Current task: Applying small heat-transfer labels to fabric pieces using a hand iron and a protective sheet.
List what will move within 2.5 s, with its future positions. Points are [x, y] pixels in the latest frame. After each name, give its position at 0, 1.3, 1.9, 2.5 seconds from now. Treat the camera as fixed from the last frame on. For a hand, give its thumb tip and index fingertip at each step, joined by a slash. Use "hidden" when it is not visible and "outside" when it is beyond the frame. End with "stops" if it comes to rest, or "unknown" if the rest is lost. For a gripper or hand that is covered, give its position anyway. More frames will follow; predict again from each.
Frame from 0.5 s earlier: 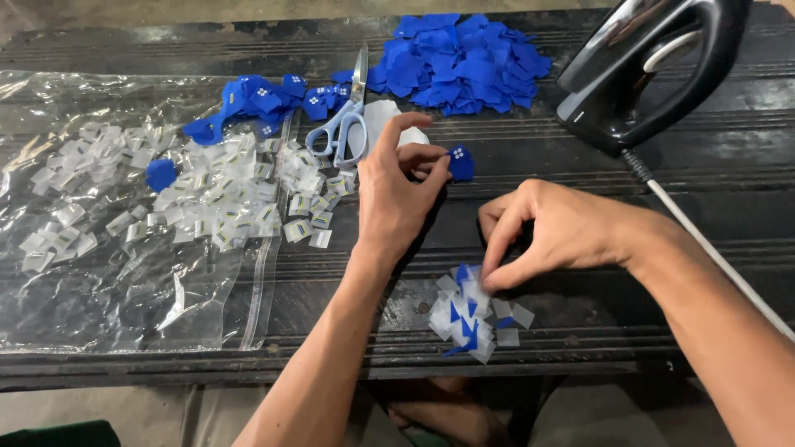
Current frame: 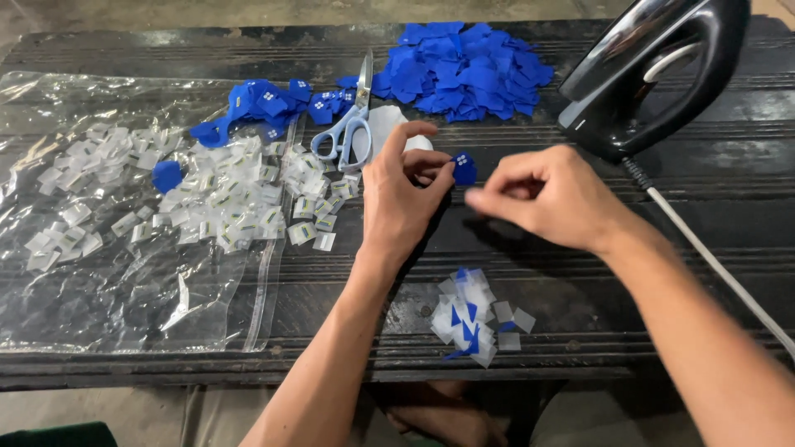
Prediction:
small blue fabric piece with white logo: [463, 169] [353, 80] [328, 103] [328, 103]
left hand: [451, 168]/[437, 132] [349, 95]/[351, 87] [404, 109]/[410, 96] [465, 168]/[463, 161]
right hand: [470, 211]/[483, 216] [467, 159]/[482, 170] [469, 163]/[487, 169] [479, 166]/[487, 135]

